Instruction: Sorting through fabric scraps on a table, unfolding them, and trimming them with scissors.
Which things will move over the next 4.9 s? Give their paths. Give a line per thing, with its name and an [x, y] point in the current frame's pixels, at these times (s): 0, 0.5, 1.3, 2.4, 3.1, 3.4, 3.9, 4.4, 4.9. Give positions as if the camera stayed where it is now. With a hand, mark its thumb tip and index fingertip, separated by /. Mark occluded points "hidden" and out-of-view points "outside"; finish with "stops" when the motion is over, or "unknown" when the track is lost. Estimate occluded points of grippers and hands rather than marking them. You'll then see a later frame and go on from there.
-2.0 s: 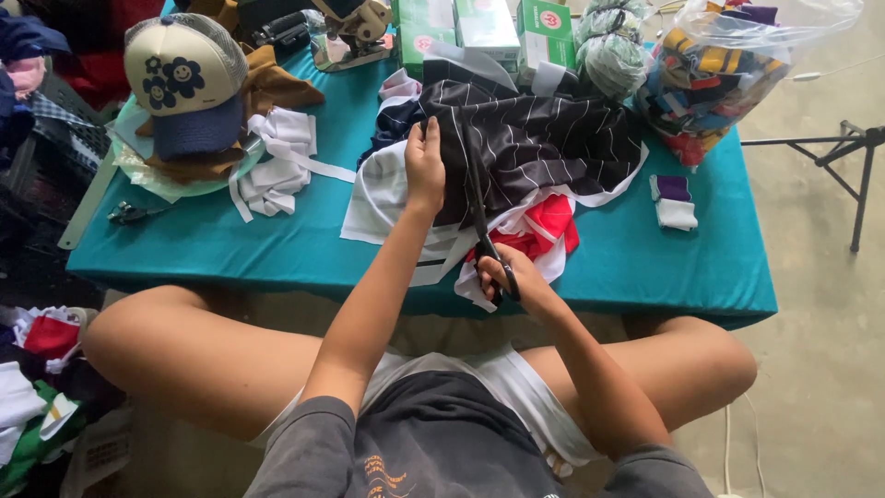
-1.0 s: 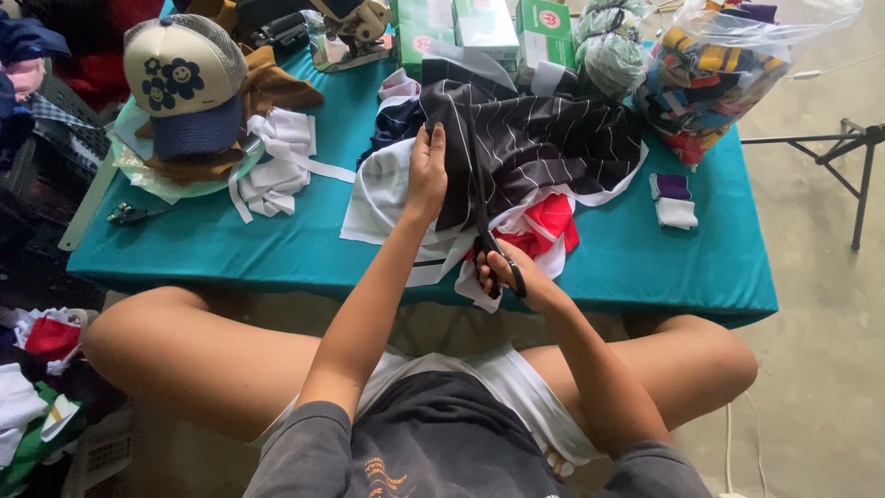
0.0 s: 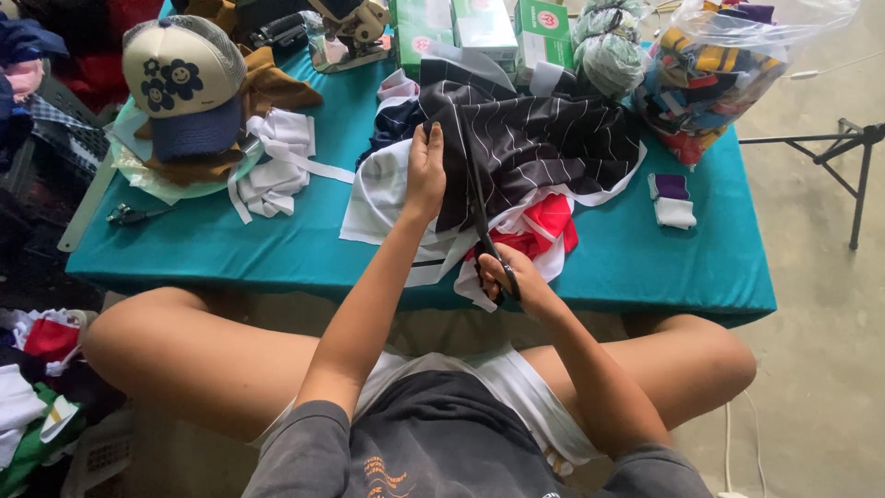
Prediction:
black-handled scissors: [483, 228] [483, 231] [484, 233] [521, 243] [519, 239] [521, 236] [510, 231] [520, 225] [517, 217]
left hand: [426, 125]/[438, 141] [428, 129]/[437, 149] [430, 132]/[441, 149] [410, 133]/[423, 150] [432, 127]/[431, 149] [450, 112]/[447, 127] [418, 144]/[426, 144] [430, 149]/[434, 164] [428, 130]/[440, 141]
right hand: [477, 254]/[482, 267] [477, 257]/[485, 271] [476, 258]/[488, 276] [561, 276]/[529, 295] [551, 276]/[524, 292] [540, 271]/[517, 282] [529, 274]/[510, 281] [540, 266]/[514, 276] [534, 264]/[510, 271]

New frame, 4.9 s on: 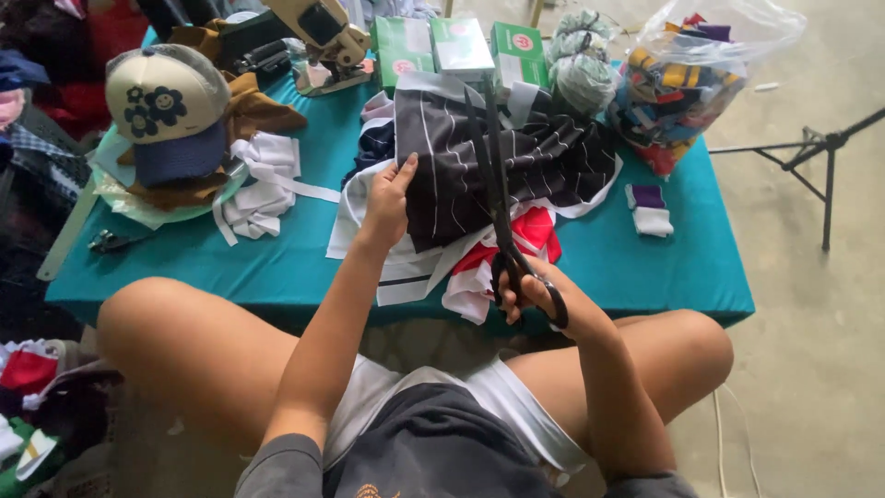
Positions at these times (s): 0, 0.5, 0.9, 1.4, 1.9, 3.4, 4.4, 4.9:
black-handled scissors: [503, 232] [485, 261] [487, 286] [482, 267] [487, 276] [477, 247] stops
left hand: [416, 151]/[427, 162] [404, 150]/[418, 150] [392, 147]/[406, 142] [402, 149]/[417, 153] [392, 150]/[406, 151] [425, 172]/[435, 166] stops
right hand: [521, 277]/[499, 285] [508, 305]/[501, 317] [499, 314]/[503, 332] [496, 305]/[496, 323] [512, 311]/[506, 331] [478, 283]/[476, 292] [465, 283]/[476, 299] [466, 284]/[476, 299]

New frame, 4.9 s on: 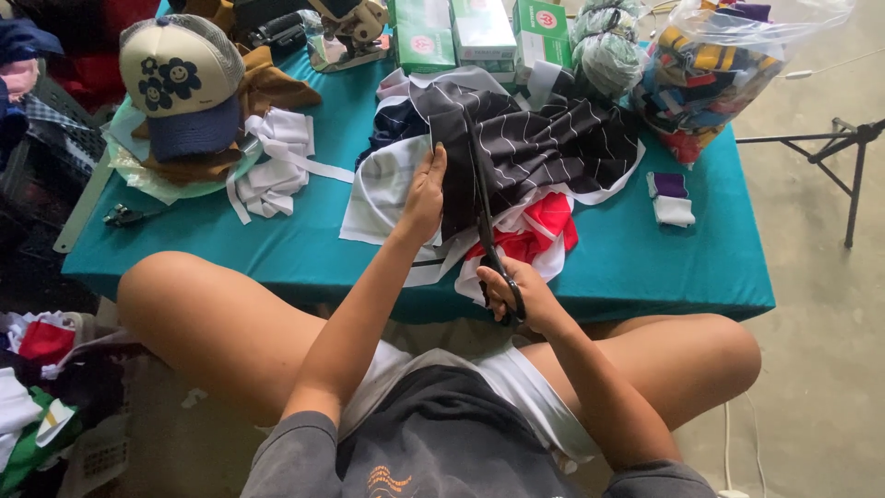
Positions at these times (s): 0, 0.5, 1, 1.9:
black-handled scissors: [488, 238] [535, 246] [540, 182] hidden
black fabric with white stripes: [526, 145] [513, 148] [511, 149] [548, 147]
left hand: [436, 154]/[449, 146] [390, 152]/[399, 153] [422, 143]/[425, 154] [510, 274]/[528, 236]
right hand: [477, 269]/[487, 284] [537, 279]/[554, 291] [539, 223]/[557, 218] [584, 178]/[582, 179]

